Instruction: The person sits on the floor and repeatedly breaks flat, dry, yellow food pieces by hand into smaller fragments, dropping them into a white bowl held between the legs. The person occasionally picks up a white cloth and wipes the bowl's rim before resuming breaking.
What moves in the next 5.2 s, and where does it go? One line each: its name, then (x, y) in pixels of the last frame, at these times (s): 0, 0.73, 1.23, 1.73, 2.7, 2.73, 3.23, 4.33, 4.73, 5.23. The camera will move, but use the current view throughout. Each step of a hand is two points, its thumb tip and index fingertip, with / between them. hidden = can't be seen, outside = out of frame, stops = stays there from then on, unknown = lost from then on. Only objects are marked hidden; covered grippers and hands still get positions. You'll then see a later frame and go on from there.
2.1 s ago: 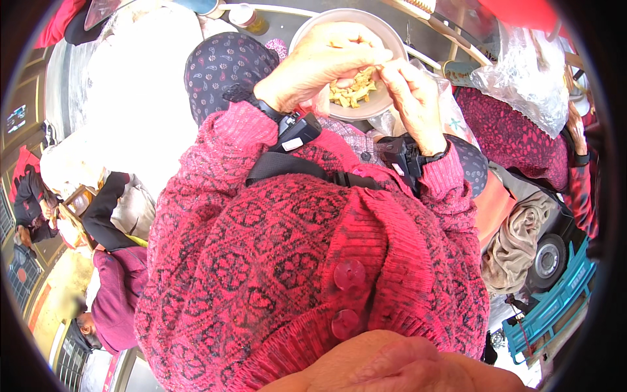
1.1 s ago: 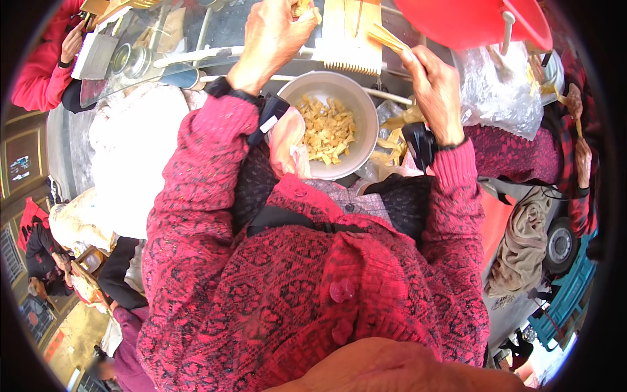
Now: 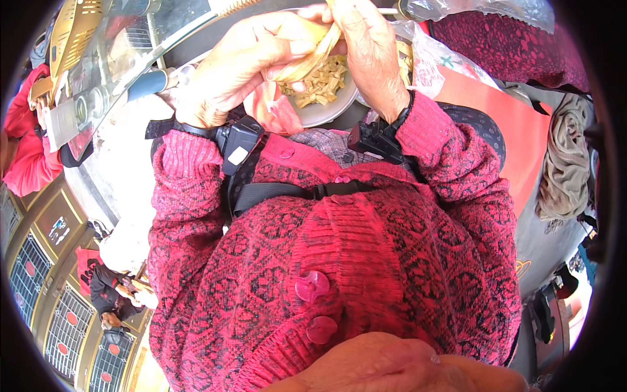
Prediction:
long yellow tofu skin strip: (312, 57) (313, 46) (304, 63) (322, 35) outside outside (297, 76) (308, 53) (293, 61) (301, 39)
left hand: (294, 43)/(308, 36) (306, 37)/outside (267, 18)/(333, 28) (282, 36)/(291, 43) outside outside (307, 31)/(324, 52) (290, 48)/(288, 35) (266, 43)/(281, 3) (284, 54)/(291, 6)
right hand: (339, 4)/(320, 20) (322, 34)/(312, 40) (360, 31)/(339, 37) (342, 45)/(339, 40) outside outside (251, 189)/(255, 170) (320, 62)/(311, 51) (302, 46)/(296, 40) (328, 33)/(317, 31)

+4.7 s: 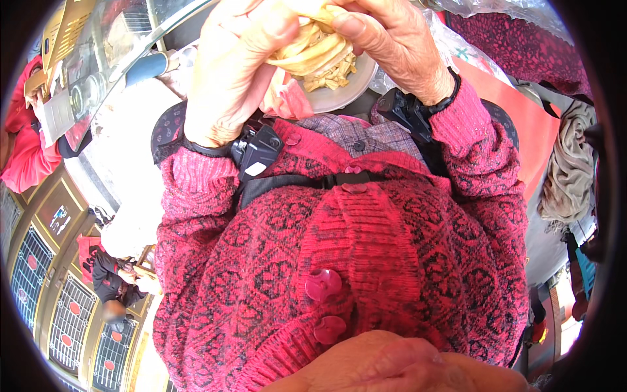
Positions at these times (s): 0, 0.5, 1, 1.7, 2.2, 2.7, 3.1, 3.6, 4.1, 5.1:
long yellow tofu skin strip: (312, 45) (321, 21) (340, 42) (343, 19) (338, 29) outside outside (330, 51) (326, 39) (332, 31)
left hand: (286, 24)/outside (303, 37)/outside (307, 13)/outside outside (318, 24)/(313, 24) outside outside (304, 31)/(320, 58) (319, 33)/(325, 37) (321, 11)/(321, 9)
right hand: (323, 29)/(314, 22) (353, 17)/(338, 13) (360, 0)/outside (411, 23)/(411, 25) (361, 36)/(355, 27) outside/(358, 12) outside (266, 139)/(263, 130) outside (342, 12)/(320, 4)

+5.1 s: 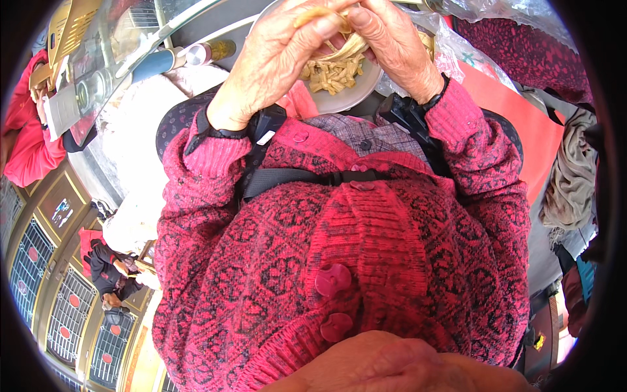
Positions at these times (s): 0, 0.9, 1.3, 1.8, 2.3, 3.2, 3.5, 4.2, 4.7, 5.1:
long yellow tofu skin strip: (338, 34) (333, 33) (313, 27) outside outside (314, 23) (326, 40) (314, 32) (335, 21) (316, 25)
left hand: (327, 14)/(327, 12) (295, 2)/(354, 11) (333, 24)/(330, 23) outside outside (319, 16)/(318, 15) (311, 24)/(302, 25) (336, 29)/outside outside (304, 14)/(308, 17)
right hand: (347, 16)/(326, 7) (390, 27)/(380, 26) (342, 40)/(344, 49) outside outside outside (308, 19)/(297, 30) (331, 17)/outside (389, 9)/(379, 18) (335, 30)/(331, 20)

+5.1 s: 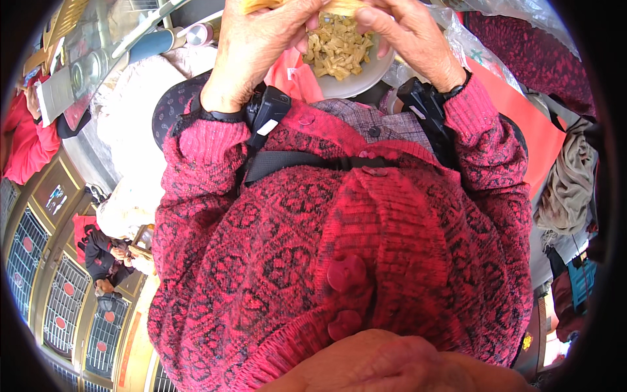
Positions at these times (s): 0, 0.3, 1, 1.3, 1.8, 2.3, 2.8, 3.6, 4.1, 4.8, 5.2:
long yellow tofu skin strip: (333, 7) outside outside (318, 52) (327, 71) (309, 57) (315, 107) (336, 122) (343, 97) (336, 119) (333, 154)
left hand: outside outside outside (301, 34)/(315, 33) (268, 67)/(278, 66) (304, 90)/(298, 97) (289, 98)/(293, 59) (306, 116)/(366, 80) (335, 100)/(348, 84) (271, 115)/(284, 96) (345, 130)/(363, 137)
right hand: (352, 13)/(347, 3) (349, 6)/(351, 3) (316, 8)/outside (275, 137)/(280, 124) (333, 104)/(316, 67) (310, 72)/(323, 69) (327, 94)/(311, 72) (397, 107)/(364, 75) (368, 104)/(376, 88) (384, 127)/(388, 121) (378, 138)/(352, 141)

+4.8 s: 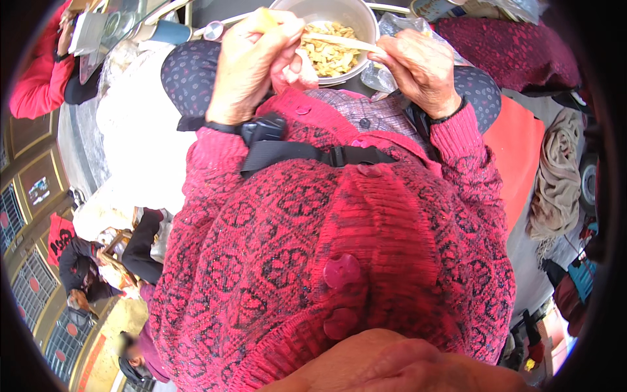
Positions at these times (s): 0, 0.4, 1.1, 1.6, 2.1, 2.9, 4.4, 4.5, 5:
long yellow tofu skin strip: (333, 40) (331, 67) (362, 33) (343, 23) (346, 23) (344, 21) (349, 28) (349, 28) (358, 47)
left hand: (284, 25)/(294, 21) (340, 39)/(356, 59) (351, 38)/(367, 28) (341, 20)/(348, 16) (354, 16)/(361, 21) (340, 24)/(347, 17) (348, 34)/(353, 24) (343, 35)/(347, 21) (349, 51)/(356, 40)
right hand: (372, 56)/(374, 45) (368, 59)/(347, 43) (348, 29)/(311, 29) (349, 32)/(349, 25) (355, 31)/(360, 21) (353, 34)/(348, 21) (357, 39)/(356, 27) (355, 44)/(353, 27) (366, 36)/(353, 37)

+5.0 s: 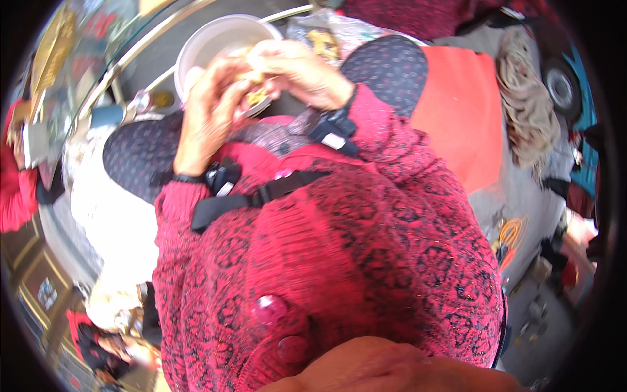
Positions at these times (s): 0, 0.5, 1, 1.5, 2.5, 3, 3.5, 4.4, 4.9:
long yellow tofu skin strip: (254, 74) (266, 63) (255, 68) (265, 50) (258, 61) (223, 53) outside hidden hidden
left hand: (246, 82)/(249, 68) (251, 76)/(260, 60) (247, 71)/(257, 61) (246, 75)/(245, 47) (236, 75)/(239, 60) (206, 60)/(202, 51) outside (187, 27)/(185, 22) (199, 29)/(197, 25)
right hand: (255, 61)/(246, 67) (272, 40)/(264, 45) (267, 46)/(263, 54) (282, 27)/(267, 44) (270, 37)/(268, 46) (232, 29)/(239, 40) outside (326, 66)/(325, 67) (327, 87)/(329, 87)

